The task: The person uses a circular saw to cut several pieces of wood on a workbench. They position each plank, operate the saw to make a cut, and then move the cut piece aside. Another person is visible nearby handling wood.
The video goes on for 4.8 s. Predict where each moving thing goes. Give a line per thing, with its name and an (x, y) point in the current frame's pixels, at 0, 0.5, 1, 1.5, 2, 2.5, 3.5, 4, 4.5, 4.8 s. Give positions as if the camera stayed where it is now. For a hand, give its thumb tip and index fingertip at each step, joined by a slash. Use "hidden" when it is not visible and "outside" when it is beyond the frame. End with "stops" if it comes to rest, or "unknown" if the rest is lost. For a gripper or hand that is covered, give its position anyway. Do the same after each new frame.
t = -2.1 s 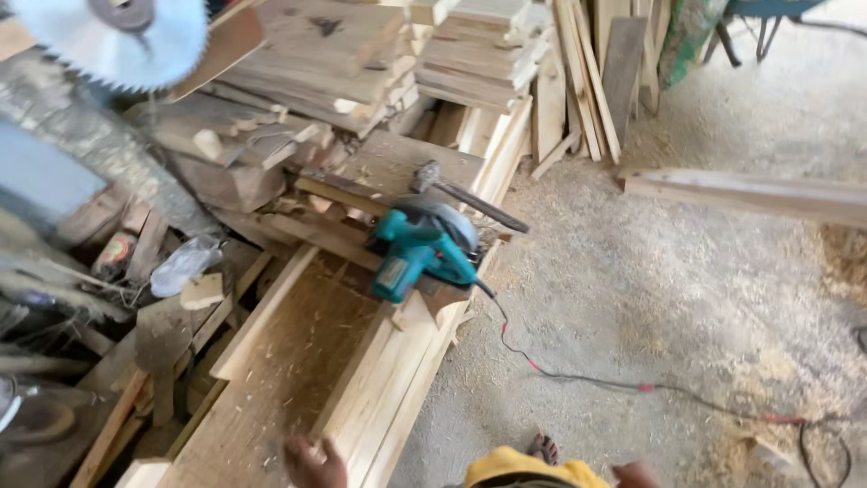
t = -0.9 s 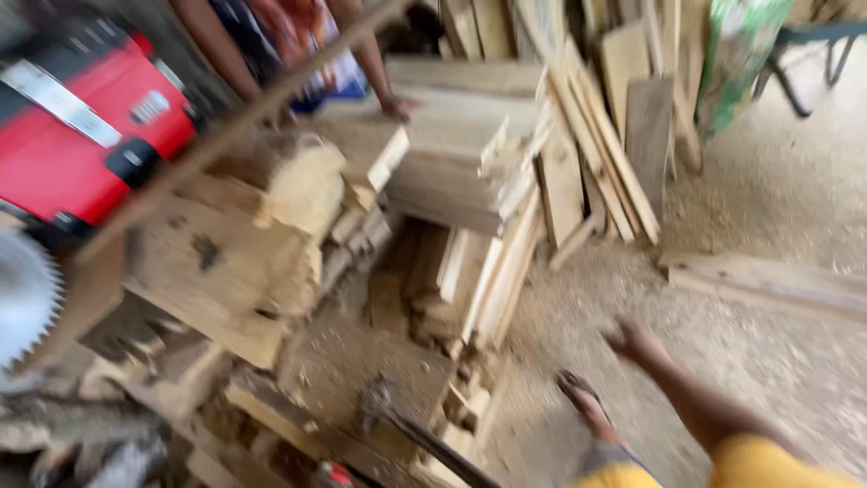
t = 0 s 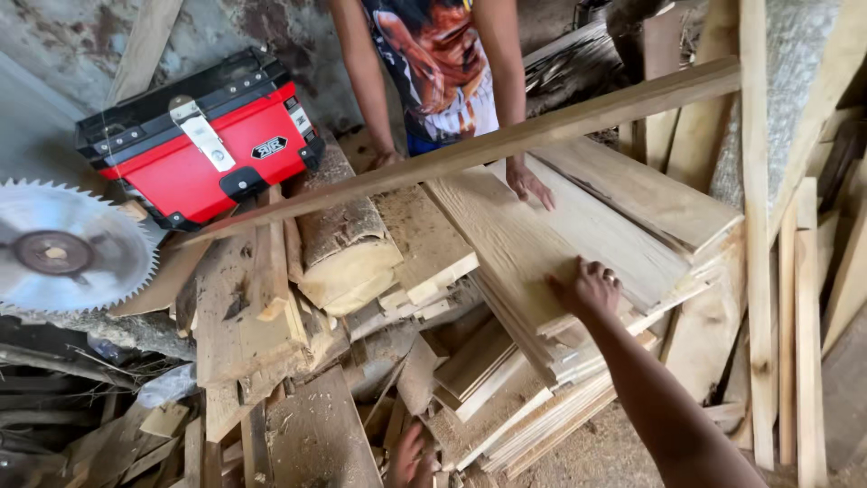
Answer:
pale wooden plank: (501, 244) (512, 241) (531, 288) (622, 427) outside outside outside outside outside outside
right hand: (544, 278)/(581, 254) (532, 286)/(575, 267) (594, 382)/(620, 356) outside outside outside outside outside outside outside

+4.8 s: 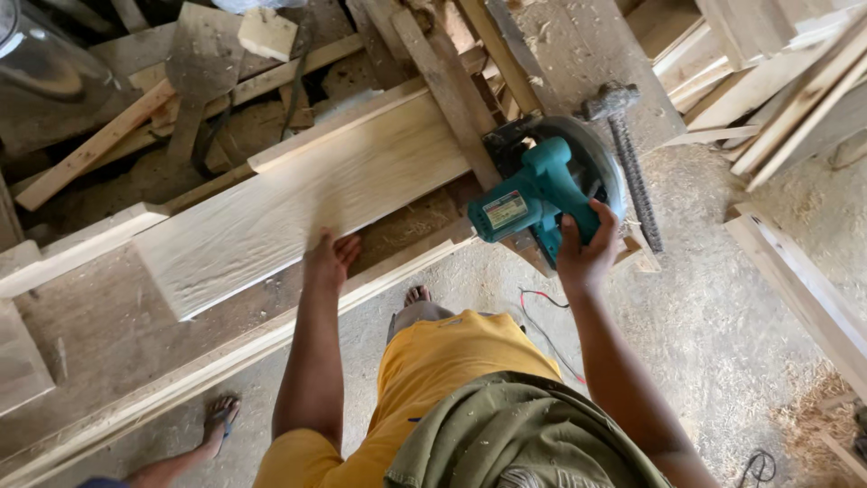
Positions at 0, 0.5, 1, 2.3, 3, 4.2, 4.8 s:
teal circular saw: (549, 190) (545, 189) (546, 191) (547, 196) (536, 177) (509, 126) (496, 101)
pale wooden plank: (312, 201) (334, 185) (349, 182) (343, 183) (336, 188) stops
left hand: (325, 227)/(333, 227) (363, 205)/(371, 202) (374, 204)/(383, 205) (374, 198)/(387, 219) (374, 206)/(385, 226) (377, 204)/(393, 225) (376, 204)/(392, 221)
right hand: (570, 218)/(594, 203) (562, 224)/(584, 203) (555, 231)/(573, 207) (559, 243)/(578, 219) (547, 220)/(566, 195) (518, 165)/(534, 139) (504, 136)/(518, 110)

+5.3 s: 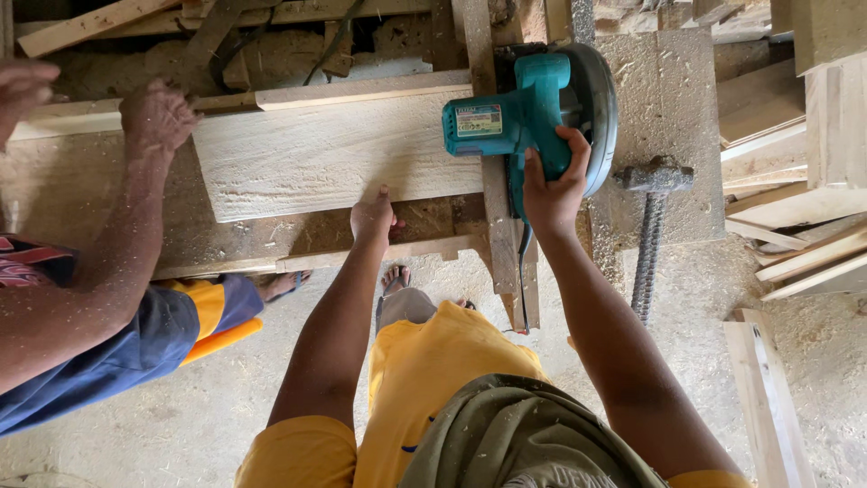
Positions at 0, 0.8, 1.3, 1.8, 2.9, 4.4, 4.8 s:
teal circular saw: (539, 115) (535, 81) (532, 46) (547, 170) (543, 230) (557, 236) (559, 234)
left hand: (385, 183)/(392, 211) (387, 186)/(396, 209) (389, 178)/(398, 204) (389, 178)/(398, 186) (383, 172)/(389, 189) (315, 168)/(272, 143) (297, 153)/(266, 127)
right hand: (534, 149)/(560, 130) (531, 112)/(557, 88) (514, 83)/(544, 69) (532, 208)/(551, 206) (528, 274)/(546, 271) (553, 279)/(551, 275) (572, 286)/(606, 281)

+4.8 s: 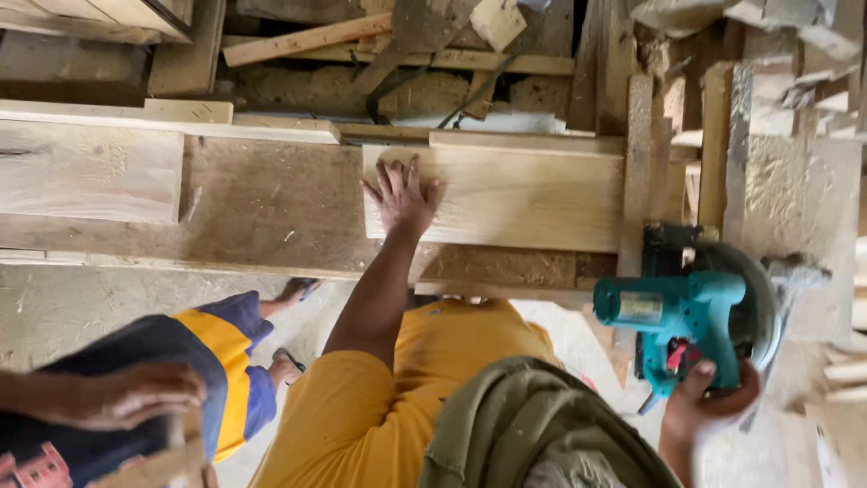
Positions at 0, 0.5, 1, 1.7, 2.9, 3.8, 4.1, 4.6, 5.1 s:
pale wooden plank: (493, 197) (411, 212) (401, 210) (184, 179) (100, 175) outside hidden hidden hidden
left hand: (437, 185)/(413, 157) (324, 197)/(280, 181) (279, 217)/(243, 226) (216, 209)/(190, 200) (175, 209)/(125, 225) (82, 197)/(49, 225) unknown
right hand: (708, 367)/(739, 367) (534, 236)/(558, 217) (531, 188)/(570, 177) (417, 198)/(414, 193) (269, 194)/(275, 196) (187, 200)/(194, 208) (371, 308)/(373, 313) (535, 455)/(528, 448) outside

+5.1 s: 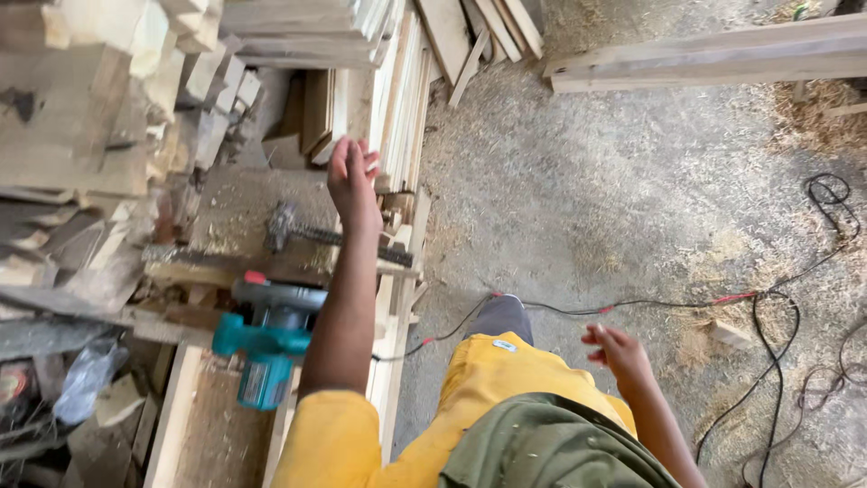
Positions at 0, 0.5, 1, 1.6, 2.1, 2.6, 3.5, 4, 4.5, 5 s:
wooden plank with dark crack: hidden outside outside outside (449, 142) (518, 312) outside (217, 483) (240, 446) (241, 430)
left hand: (351, 145)/(347, 138) outside (323, 32)/(331, 48) (347, 64)/(345, 65) (397, 246)/(398, 250) (352, 430)/(353, 403) outside outside outside outside
right hand: (597, 330)/(587, 330) (638, 263)/(632, 273) (603, 199)/(601, 208) (597, 223)/(594, 232) (578, 185)/(520, 199) (596, 306)/(572, 285) (258, 477)/(269, 472) (251, 431)/(259, 426) (274, 393)/(277, 380) (272, 387)/(275, 358)

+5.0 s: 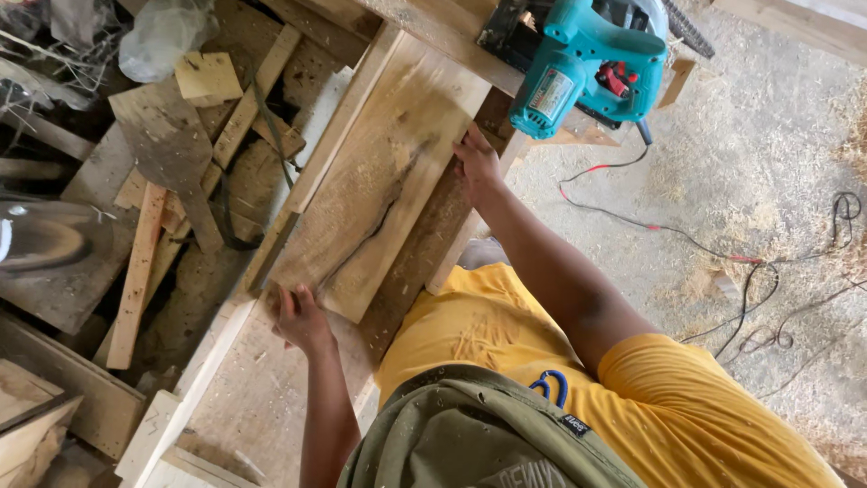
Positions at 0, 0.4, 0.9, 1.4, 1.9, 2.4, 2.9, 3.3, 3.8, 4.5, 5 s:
teal circular saw: (591, 62) (591, 62) (591, 62) (573, 57) (586, 68) (577, 63) (563, 54) (546, 42) (531, 29) (509, 9) outside
wooden plank with dark crack: (379, 176) (382, 173) (365, 181) (362, 193) (362, 192) (367, 182) (366, 190) (366, 190) (367, 193) stops
left hand: (304, 287)/(287, 291) (298, 278)/(280, 276) (349, 300)/(294, 318) (371, 282)/(318, 295) (370, 277)/(319, 289) (447, 155)/(394, 131) (449, 157)/(397, 136) (451, 156)/(400, 133) (454, 155)/(403, 132) stops
right hand: (452, 140)/(459, 112) (446, 135)/(453, 107) (612, 125)/(621, 94) (604, 101)/(606, 102) (612, 108)/(616, 107) (608, 106)/(610, 104) (596, 96)/(603, 96) (577, 79)/(584, 80) (564, 69)/(571, 68) (539, 47)/(547, 49) (519, 31)/(529, 36)

